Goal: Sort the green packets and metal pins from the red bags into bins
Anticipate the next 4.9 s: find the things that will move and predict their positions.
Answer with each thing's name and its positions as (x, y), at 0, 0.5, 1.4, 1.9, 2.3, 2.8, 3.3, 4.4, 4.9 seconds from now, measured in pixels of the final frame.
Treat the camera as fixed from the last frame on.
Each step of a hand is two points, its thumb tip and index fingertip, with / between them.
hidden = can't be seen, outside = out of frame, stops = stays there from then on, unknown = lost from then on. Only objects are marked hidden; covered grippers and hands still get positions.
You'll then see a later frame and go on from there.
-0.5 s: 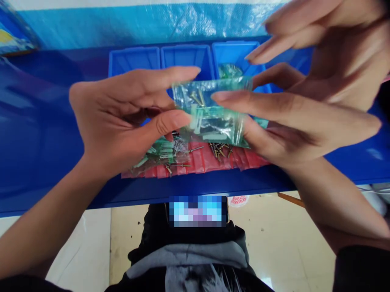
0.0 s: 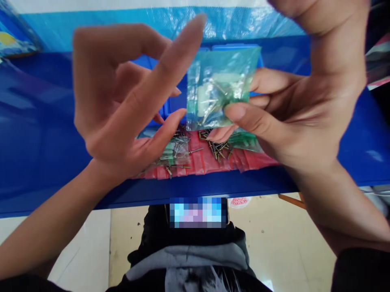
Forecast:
clear green packet of white plugs and screws: (221, 88) (225, 109) (234, 91) stops
clear green packet of white plugs and screws: (175, 151) (175, 151) (175, 151) (175, 151) (175, 151) (182, 142) (213, 132) (211, 95) (206, 102)
right hand: (224, 116)/(260, 3) (222, 126)/(215, 109) (227, 94)/(235, 93) (207, 164)/(193, 147) (195, 159)/(183, 152) (206, 138)/(191, 135) (221, 106)/(211, 98) (226, 103)/(227, 79) (216, 122)/(216, 98)

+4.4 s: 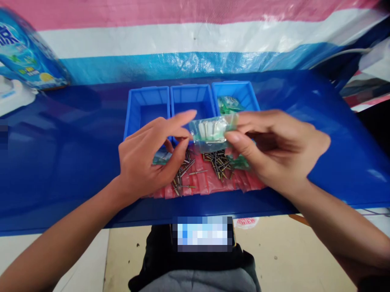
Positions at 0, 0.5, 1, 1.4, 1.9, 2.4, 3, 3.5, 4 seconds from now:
clear green packet of white plugs and screws: (213, 132) (209, 137) (249, 89) (229, 118) (229, 118) (229, 118) (229, 118) hidden hidden
clear green packet of white plugs and screws: hidden hidden (241, 155) (241, 155) (241, 155) (241, 155) (241, 156) (191, 123) (210, 147)
left hand: (186, 140)/(205, 122) (192, 144)/(198, 143) (187, 139)/(196, 145) (184, 139)/(195, 146) (184, 140)/(188, 140) (182, 136)/(184, 137) (179, 136)/(188, 132) (180, 134)/(188, 119) (178, 133)/(202, 118)
right hand: (225, 136)/(224, 123) (218, 151)/(217, 136) (261, 84)/(260, 87) (231, 110)/(232, 107) (236, 115)/(230, 114) (248, 177)/(237, 156) (261, 155)/(253, 146) (214, 120)/(203, 97) (227, 135)/(211, 129)

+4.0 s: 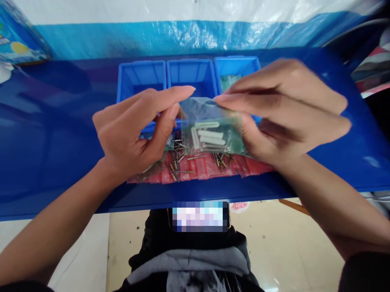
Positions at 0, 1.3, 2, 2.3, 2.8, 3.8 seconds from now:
clear green packet of white plugs and screws: (210, 127) (206, 112) (233, 91) stops
left hand: (175, 111)/(204, 87) (195, 132)/(206, 85) (170, 85)/(171, 54) (178, 93)/(177, 64) (184, 98)/(186, 74) (146, 77)/(160, 70)
right hand: (231, 111)/(213, 104) (221, 124)/(199, 123) (239, 75)/(238, 70) (225, 104)/(217, 96) (225, 107)/(222, 106) (184, 181)/(168, 163)

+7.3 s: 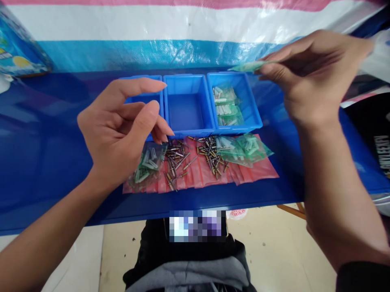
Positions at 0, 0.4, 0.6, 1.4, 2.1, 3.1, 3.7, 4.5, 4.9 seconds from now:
clear green packet of white plugs and screws: (251, 67) (227, 94) (223, 96) (223, 96) (223, 96) hidden hidden hidden hidden
clear green packet of white plugs and screws: (152, 157) (152, 157) (152, 157) (152, 154) (194, 138) (214, 127) (206, 103) (247, 89) (230, 105)
left hand: (159, 107)/(169, 91) (158, 107)/(169, 93) (159, 105)/(171, 93) (144, 176)/(160, 167) (177, 137)/(176, 111) (179, 115)/(189, 98) (189, 119)/(192, 121) (169, 104)/(186, 96) (164, 99)/(180, 108)
right hand: (261, 68)/(264, 64) (234, 102)/(228, 93) (219, 117)/(217, 99) (226, 109)/(221, 115) (207, 147)/(189, 147) (222, 116)/(215, 99) (210, 128)/(192, 100) (245, 88)/(254, 73) (237, 97)/(241, 88)

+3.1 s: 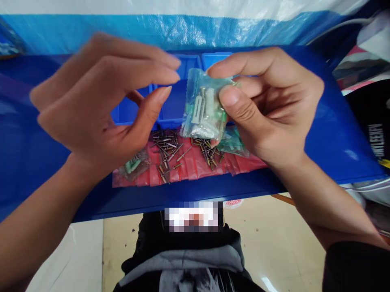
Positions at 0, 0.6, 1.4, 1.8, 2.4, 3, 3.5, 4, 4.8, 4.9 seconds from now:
clear green packet of white plugs and screws: (206, 107) (196, 78) (247, 67) (226, 87) (226, 87) (226, 87) (226, 87) hidden hidden hidden
clear green packet of white plugs and screws: hidden hidden (231, 138) (231, 138) (231, 138) (231, 138) (230, 123) (228, 106) (205, 105) (194, 97)
left hand: (169, 99)/(179, 77) (179, 102)/(182, 103) (154, 83)/(173, 71) (147, 76)/(167, 88) (172, 124)/(172, 105) (165, 128)/(173, 117) (171, 121)/(171, 115) (168, 114)/(176, 84) (167, 120)/(181, 107) (167, 116)/(173, 108)
right hand: (216, 96)/(209, 76) (204, 112)/(183, 78) (244, 67)/(254, 50) (234, 80)/(239, 71) (226, 89)/(218, 96) (254, 152)/(232, 133) unknown

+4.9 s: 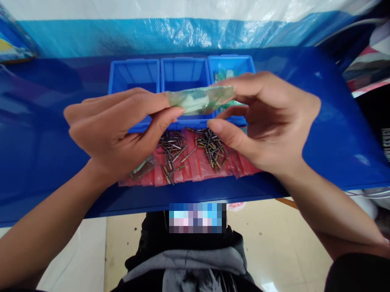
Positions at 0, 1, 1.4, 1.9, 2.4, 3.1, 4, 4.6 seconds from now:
clear green packet of white plugs and screws: (200, 100) (200, 121) (202, 124) (217, 109) (239, 101) stops
left hand: (173, 119)/(180, 111) (187, 116)/(197, 110) (178, 105)/(198, 88) (191, 117)/(188, 125) (169, 84)/(165, 97) (156, 114)/(156, 119) (170, 127)/(171, 119) (171, 122)/(181, 103)
right hand: (213, 122)/(211, 102) (212, 124)/(208, 119) (220, 118)/(221, 103) (217, 120)/(212, 85) (247, 95)/(247, 83) (264, 120)/(265, 112) (304, 37)/(288, 48) (221, 98)/(222, 107)

